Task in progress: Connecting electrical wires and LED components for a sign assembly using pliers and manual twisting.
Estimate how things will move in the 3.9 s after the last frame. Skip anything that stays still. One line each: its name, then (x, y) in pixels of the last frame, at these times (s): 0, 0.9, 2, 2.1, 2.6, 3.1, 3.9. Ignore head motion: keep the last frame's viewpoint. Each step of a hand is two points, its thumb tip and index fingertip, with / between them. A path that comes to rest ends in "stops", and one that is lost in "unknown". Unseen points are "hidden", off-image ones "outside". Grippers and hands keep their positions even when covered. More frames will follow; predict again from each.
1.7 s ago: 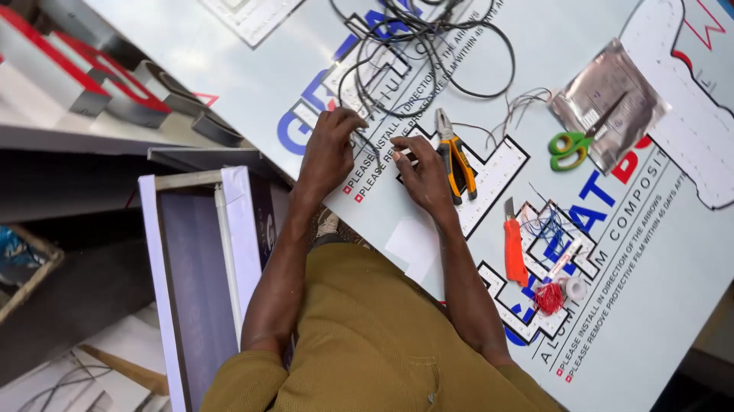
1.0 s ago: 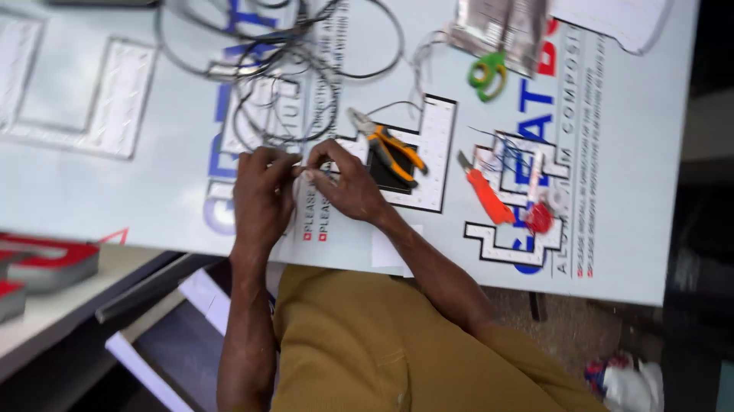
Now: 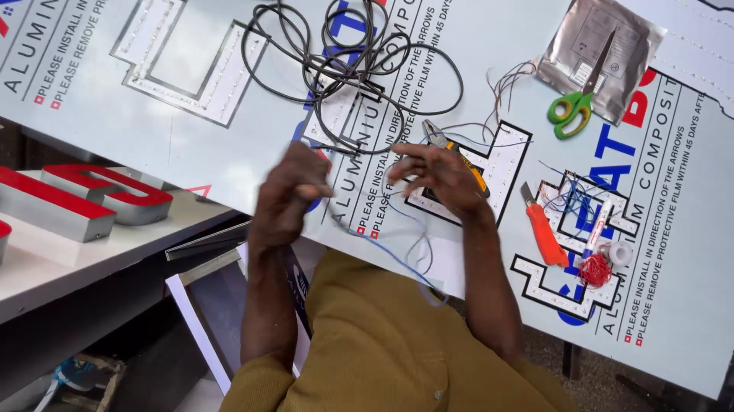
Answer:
long black electrical cable: (347, 71) (357, 9) (315, 73) (309, 71) (344, 62) (350, 88) (352, 61)
left hand: (309, 193)/(328, 194) outside (357, 103)/(339, 54) (335, 96)/(323, 43) (165, 69)/(165, 45) (387, 97)/(368, 41) outside
right hand: (429, 152)/(394, 153) (425, 171)/(412, 147) (369, 117)/(369, 107) (363, 94)/(374, 108) (543, 33)/(542, 32) (457, 70)/(436, 86) (576, 84)/(568, 85)

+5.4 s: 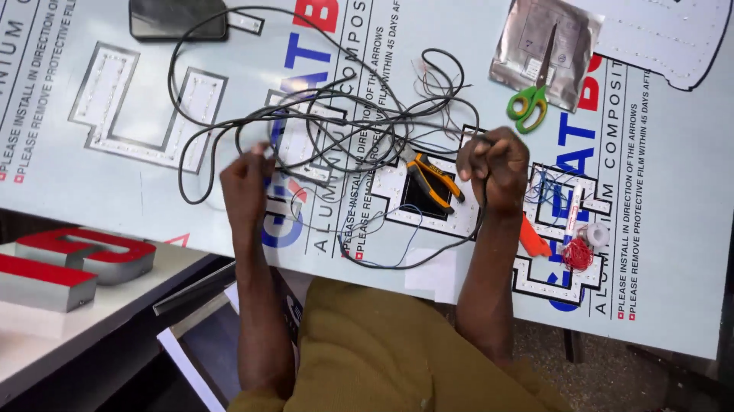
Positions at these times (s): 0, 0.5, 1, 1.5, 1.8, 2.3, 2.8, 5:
long black electrical cable: (321, 120) (328, 120) (331, 94) (176, 98) (188, 110) (177, 115) (161, 107) (144, 124)
left hand: (262, 142)/(263, 148) (384, 134)/(383, 117) (349, 68)/(362, 59) (116, 59)/outside (318, 163)/(332, 150) (270, 146)/(271, 141) (248, 138)/(237, 112) (160, 230)/(180, 222)
right hand: (503, 139)/(477, 150) (476, 161)/(458, 169) (453, 164)/(436, 171) (360, 159)/(350, 156) (385, 137)/(375, 133) (388, 151)/(388, 155) (381, 145)/(381, 147) (374, 57)/outside

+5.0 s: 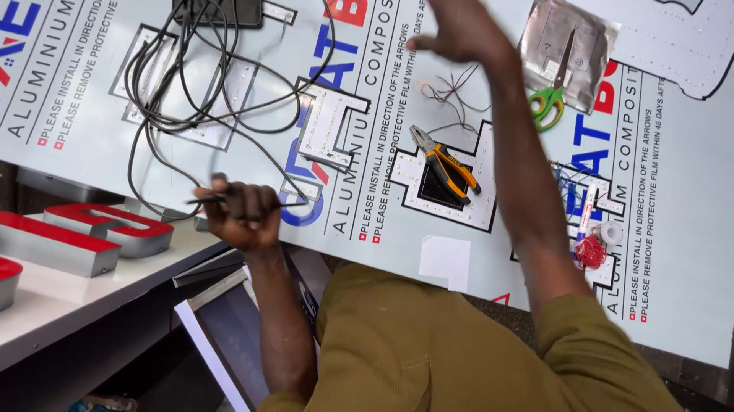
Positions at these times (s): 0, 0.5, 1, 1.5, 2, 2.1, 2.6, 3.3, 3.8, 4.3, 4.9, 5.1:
long black electrical cable: (195, 92) (218, 84) (206, 103) (202, 103) (194, 95) (196, 90) (200, 82) (203, 96) (200, 102) (198, 96) (207, 99) (210, 95)
orange and black pliers: (443, 165) (446, 158) (407, 196) (399, 201) (357, 147) (344, 143) (440, 218) (473, 201) (470, 216) stops
left hand: (199, 196)/(219, 188) (376, 156)/(369, 152) (356, 148)/(353, 150) (363, 159)/(361, 159) (266, 17)/(263, 18) (240, 5)/(232, 5) (323, 49)/(320, 54) (305, 116)/(301, 114) (307, 128)/(354, 119) (214, 117)/(249, 123) (353, 115)/(366, 109) (356, 84)/(381, 84)
right hand: (407, 48)/outside (436, 190)/(451, 162) (398, 225)/(381, 207) (397, 227)/(381, 208) (349, 175)/(338, 143) (339, 167)/(327, 123) (439, 245)/(425, 201) (420, 211)/(414, 180) (369, 149)/(368, 167) (381, 159)/(374, 137) (423, 145)/(411, 163) (449, 100)/(422, 140)

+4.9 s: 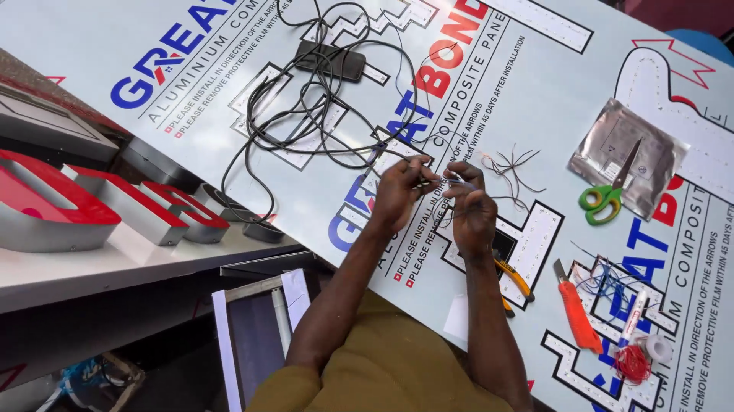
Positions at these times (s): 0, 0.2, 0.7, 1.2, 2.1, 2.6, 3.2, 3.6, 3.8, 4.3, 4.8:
long black electrical cable: (304, 120) (307, 118) (321, 119) (308, 130) (312, 145) (314, 151) (315, 140) (314, 145) (312, 151) (338, 152) (344, 140)
left hand: (416, 161)/(428, 159) (425, 136)/(447, 141) (260, 55)/(277, 56) (390, 196)/(398, 184) (391, 194)/(399, 191) (406, 206)/(409, 218) (342, 169)/(345, 180) (392, 212)/(403, 211) (388, 193)/(388, 179) (350, 188)/(352, 181) unknown
right hand: (474, 197)/(460, 212) (507, 165)/(474, 194) (495, 240)/(483, 275) (505, 218)/(470, 229) (422, 209)/(419, 193) (413, 213)/(407, 208) (546, 198)/(544, 193) (434, 237)/(413, 242) (514, 208)/(482, 216) (610, 226)/(576, 237) (541, 213)/(519, 222)

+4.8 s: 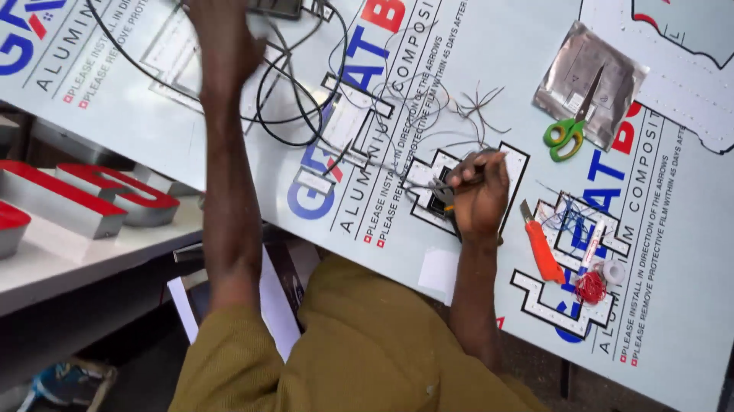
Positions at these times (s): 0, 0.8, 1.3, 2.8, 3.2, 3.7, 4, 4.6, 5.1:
long black electrical cable: (281, 92) (233, 64) (239, 62) (254, 98) (236, 89) (243, 106) (232, 101) (223, 98) (231, 99)
right hand: (501, 153)/(480, 165) (391, 192)/(387, 205) (400, 203)/(406, 221) (496, 209)/(482, 243) (461, 210)/(446, 236) (599, 150)/(538, 144) (692, 85)/(666, 84) (617, 147)/(565, 152) (463, 206)/(464, 212)

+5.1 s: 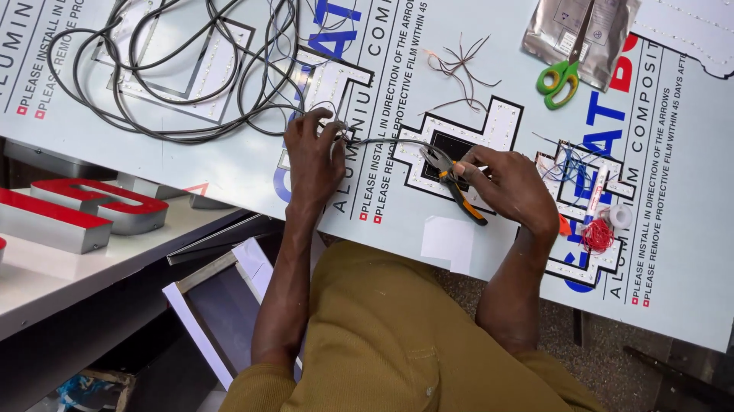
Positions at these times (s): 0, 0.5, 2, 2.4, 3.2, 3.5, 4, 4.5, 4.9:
long black electrical cable: (183, 78) (194, 75) (190, 75) (187, 73) (172, 78) (209, 78) stops
orange and black pliers: (452, 181) (452, 181) (416, 184) (412, 170) (429, 220) (425, 213) (431, 194) (445, 222) (445, 222)
short black cable sheath piece: hidden hidden hidden hidden (486, 173) (486, 173) (396, 119) (443, 216) hidden
left hand: (341, 141)/(345, 133) (378, 138)/(373, 140) (381, 136)/(388, 133) (391, 149)/(397, 145) (306, 88)/(308, 89) (421, 172)/(451, 142) (348, 93)/(368, 100) (433, 202)/(432, 177) (245, 325)/(253, 315)
right hand: (457, 167)/(459, 173) (561, 145)/(559, 142) (405, 185)/(395, 169) (396, 184)/(394, 150) (414, 223)/(411, 207) (418, 230)/(408, 208) (424, 213)/(429, 173) (443, 173)/(423, 170) (424, 220)/(399, 207)

